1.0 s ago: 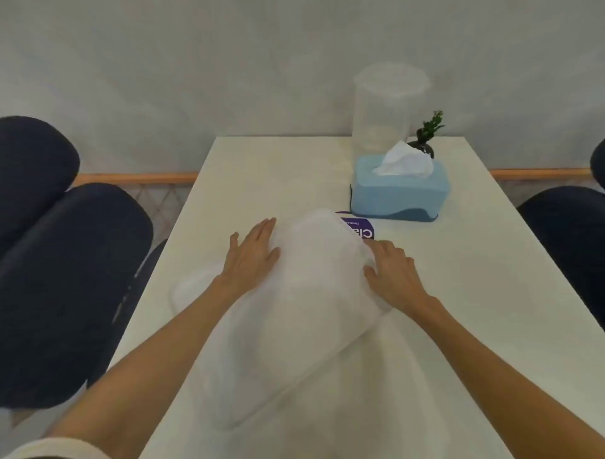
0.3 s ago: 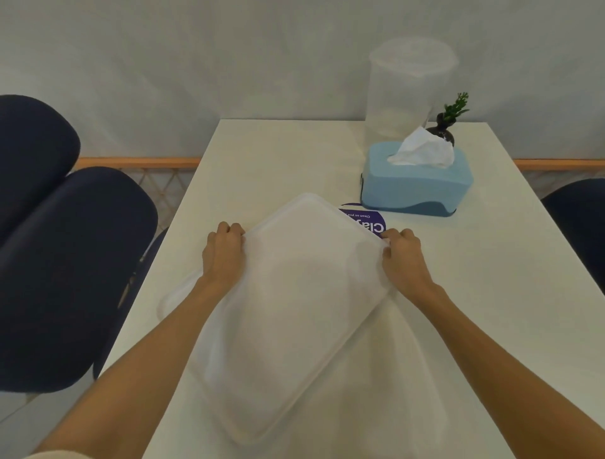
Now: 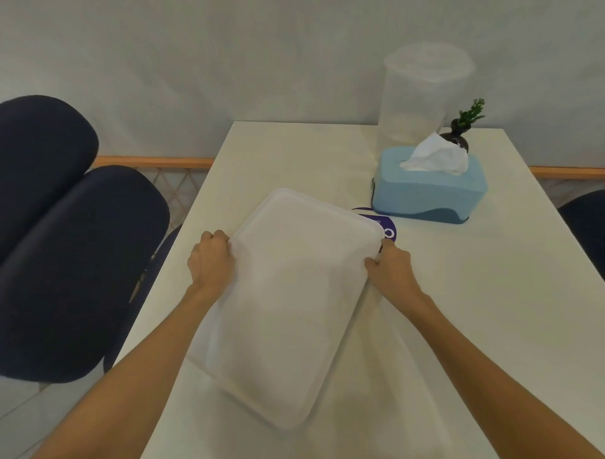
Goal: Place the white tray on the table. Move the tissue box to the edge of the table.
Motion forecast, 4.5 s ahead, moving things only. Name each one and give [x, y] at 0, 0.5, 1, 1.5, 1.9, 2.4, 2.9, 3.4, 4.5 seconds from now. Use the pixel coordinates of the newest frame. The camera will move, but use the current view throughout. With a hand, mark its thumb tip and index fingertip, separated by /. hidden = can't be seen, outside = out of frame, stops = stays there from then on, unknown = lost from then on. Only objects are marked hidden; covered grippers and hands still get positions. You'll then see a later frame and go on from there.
white rectangular tray: [285, 295] [275, 281] [255, 259] [253, 256] [252, 250] stops
light blue tissue box: [429, 182] [429, 182] [429, 182] [429, 182] [429, 182] [429, 182] [432, 180] [379, 147] [262, 130]
left hand: [222, 243]/[221, 242] [200, 268]/[200, 260] [185, 255]/[182, 249] [183, 250]/[178, 239] [294, 192]/[292, 179] [382, 163]/[379, 176] [393, 164]/[393, 182] [332, 134]/[336, 141] [231, 117]/[239, 126]
right hand: [371, 258]/[377, 248] [347, 246]/[350, 243] [326, 226]/[327, 225] [324, 222]/[327, 221] [415, 170]/[408, 164] [489, 176]/[487, 177] [474, 175]/[465, 177] [420, 149]/[419, 139] [282, 125]/[291, 130]

